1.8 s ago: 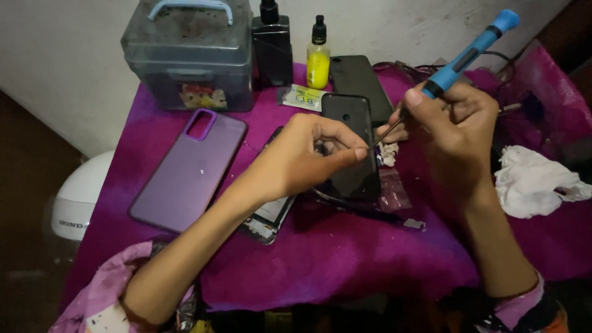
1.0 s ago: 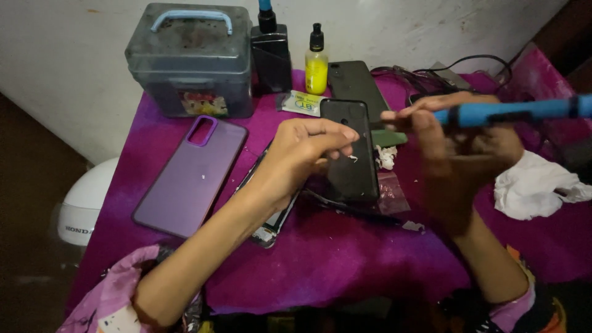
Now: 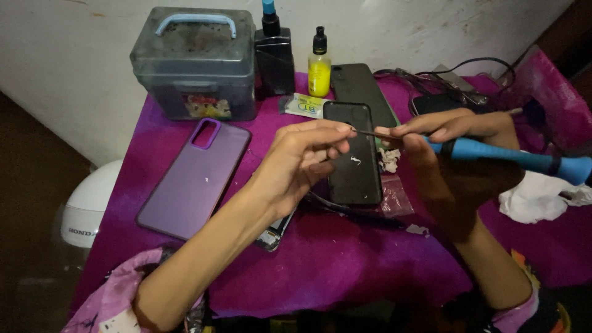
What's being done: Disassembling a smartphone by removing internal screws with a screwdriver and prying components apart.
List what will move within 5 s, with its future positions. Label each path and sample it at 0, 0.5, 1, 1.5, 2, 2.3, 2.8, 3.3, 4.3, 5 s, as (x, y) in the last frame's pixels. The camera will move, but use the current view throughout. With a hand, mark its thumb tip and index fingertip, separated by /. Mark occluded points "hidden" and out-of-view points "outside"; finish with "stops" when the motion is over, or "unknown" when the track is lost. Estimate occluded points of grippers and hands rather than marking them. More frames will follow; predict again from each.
blue screwdriver: (469, 149) (467, 156) (489, 140) (486, 135) (465, 122) (471, 131) (462, 156) (458, 155) (444, 158) (444, 158)
opened smartphone with exposed battery: (281, 205) (281, 205) (281, 205) (279, 194) (271, 185) (290, 168) (312, 158) (317, 159) (309, 162) (305, 164)
left hand: (346, 135)/(353, 131) (349, 135)/(354, 131) (341, 128)/(330, 100) (305, 174)/(270, 171) (296, 171)/(280, 146) (315, 141)/(283, 86) (334, 134)/(330, 96) (332, 129)/(323, 96) (332, 131)/(321, 94) (331, 132)/(316, 87)
right hand: (402, 123)/(412, 132) (396, 137)/(428, 136) (427, 106)/(440, 136) (432, 105)/(429, 126) (414, 109)/(436, 113) (421, 122)/(434, 127) (417, 161)/(413, 157) (393, 167)/(401, 151) (387, 171)/(406, 148) (387, 173)/(404, 149)

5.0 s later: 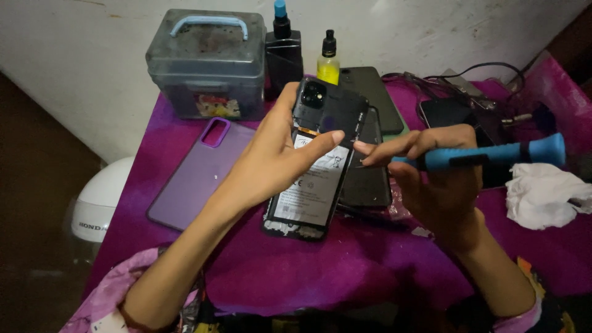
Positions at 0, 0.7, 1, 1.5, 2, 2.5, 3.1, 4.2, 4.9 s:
blue screwdriver: (451, 158) (432, 153) (421, 149) (431, 129) (434, 132) (423, 132) (406, 149) (419, 137) (419, 188)
opened smartphone with exposed battery: (316, 158) (310, 158) (306, 157) (308, 158) (311, 157) (307, 155) (291, 128) (302, 132) (302, 133)
left hand: (340, 130)/(325, 87) (332, 130)/(322, 100) (329, 127)/(319, 98) (330, 128)/(317, 97) (332, 124)/(321, 99) (329, 124)/(316, 94) (330, 132)/(246, 60) (335, 138)/(285, 67) (341, 156)/(307, 90)
right hand: (394, 171)/(412, 148) (362, 164)/(385, 146) (388, 165)/(384, 148) (388, 140)/(399, 110) (405, 138)/(439, 147) (406, 133)/(425, 127) (395, 152)/(417, 141) (393, 142)/(417, 134) (390, 185)/(407, 181)

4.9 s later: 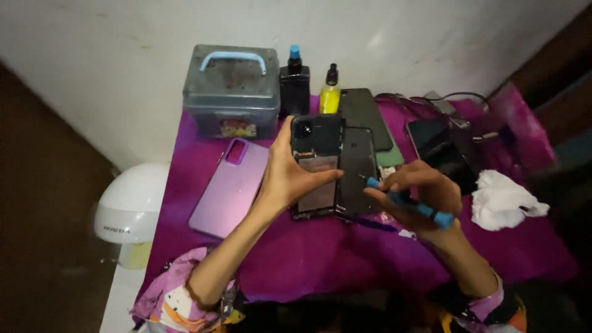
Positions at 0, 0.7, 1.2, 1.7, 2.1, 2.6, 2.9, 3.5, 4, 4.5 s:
blue screwdriver: (401, 198) (404, 201) (416, 204) (421, 198) (410, 193) (398, 189) (387, 175) (405, 152) (390, 170) (390, 145)
opened smartphone with exposed battery: (315, 166) (324, 177) (326, 179) (328, 178) (322, 175) (318, 169) (319, 169) (321, 160) (309, 159) (317, 168)
left hand: (342, 176)/(314, 124) (353, 187)/(328, 131) (356, 191)/(329, 132) (353, 192)/(331, 134) (350, 184)/(323, 131) (348, 178)/(322, 128) (348, 177)/(325, 130) (342, 160)/(334, 136) (330, 156)/(304, 115) (336, 164)/(316, 126)
right hand: (379, 195)/(392, 193) (382, 198)/(401, 194) (397, 204)/(405, 194) (389, 191)/(408, 190) (401, 196)/(403, 184) (375, 196)/(380, 191) (376, 180)/(383, 173) (374, 157)/(398, 149) (377, 171)/(390, 163) (355, 150)/(373, 142)

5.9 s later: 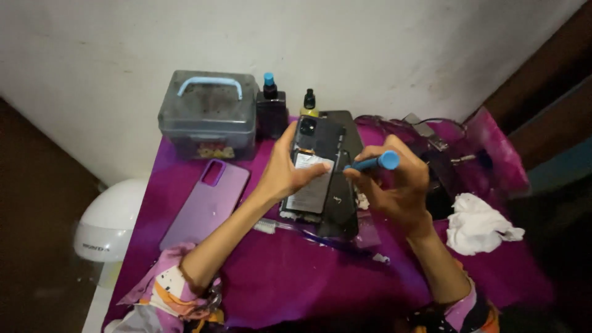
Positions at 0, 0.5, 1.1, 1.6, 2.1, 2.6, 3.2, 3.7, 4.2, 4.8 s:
blue screwdriver: (364, 165) (374, 164) (377, 166) (386, 172) (416, 140) (420, 149) (403, 190) (414, 180) (369, 194) (350, 189)
opened smartphone with exposed battery: (313, 167) (308, 170) (305, 168) (308, 168) (307, 174) (308, 182) (308, 164) (299, 153) stops
left hand: (330, 169)/(318, 129) (328, 168)/(310, 131) (326, 166)/(308, 134) (326, 161)/(311, 128) (324, 162)/(310, 128) (325, 167)/(318, 139) (333, 172)/(307, 127) (324, 160)/(298, 128) (318, 160)/(299, 138) (324, 160)/(300, 145)
right hand: (344, 170)/(359, 160) (349, 166)/(364, 161) (357, 170)/(368, 157) (361, 173)/(396, 168) (403, 148)/(416, 118) (396, 155)/(409, 133) (371, 189)/(408, 177) (403, 178)/(419, 175) (372, 196)/(372, 188) (343, 188)/(349, 188)

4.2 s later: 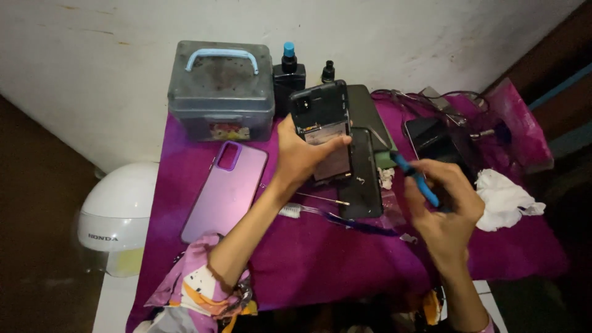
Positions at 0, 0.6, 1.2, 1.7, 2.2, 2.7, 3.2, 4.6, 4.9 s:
blue screwdriver: (410, 173) (390, 169) (389, 169) (415, 191) (441, 225) (439, 223) (437, 221) (392, 163) (374, 143)
opened smartphone with exposed battery: (324, 133) (322, 132) (322, 132) (333, 133) (351, 153) (350, 151) (349, 152) (327, 129) (314, 123)
left hand: (349, 138)/(325, 114) (353, 137)/(326, 122) (355, 136)/(326, 122) (362, 141)/(348, 117) (386, 163)/(371, 138) (384, 161)/(366, 138) (382, 162)/(363, 132) (356, 135)/(333, 111) (342, 125)/(320, 110)
right hand: (413, 176)/(414, 167) (380, 168)/(389, 167) (379, 170)/(390, 168) (403, 185)/(414, 184) (425, 218)/(442, 217) (427, 216)/(442, 215) (424, 210)/(438, 213) (390, 167)/(404, 171) (373, 137)/(392, 164)

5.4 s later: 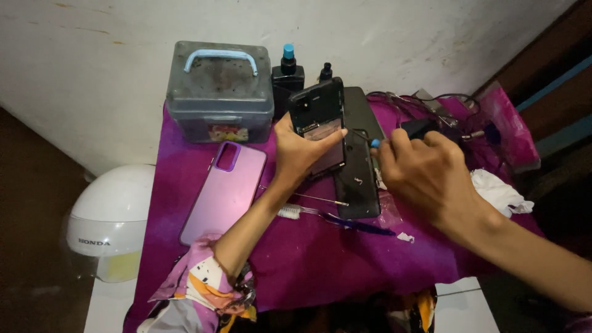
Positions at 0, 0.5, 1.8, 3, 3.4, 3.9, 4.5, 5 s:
blue screwdriver: (376, 143) (374, 140) (378, 149) (379, 145) (379, 144) (372, 146) (440, 121) (425, 109)
opened smartphone with exposed battery: (319, 128) (320, 128) (325, 128) (323, 130) (327, 132) (328, 132) (328, 140) (329, 141)
left hand: (345, 130)/(323, 115) (345, 130)/(322, 115) (351, 132)/(329, 116) (350, 136)/(327, 116) (351, 136)/(326, 118) (353, 135)/(328, 122) (373, 144)/(341, 118) (357, 144)/(329, 120)
right hand: (379, 139)/(398, 163) (402, 132)/(402, 159) (408, 137)/(406, 163) (378, 147)/(402, 155) (413, 148)/(406, 154) (380, 164)/(382, 146) (415, 130)/(407, 90) (400, 116)/(390, 111)

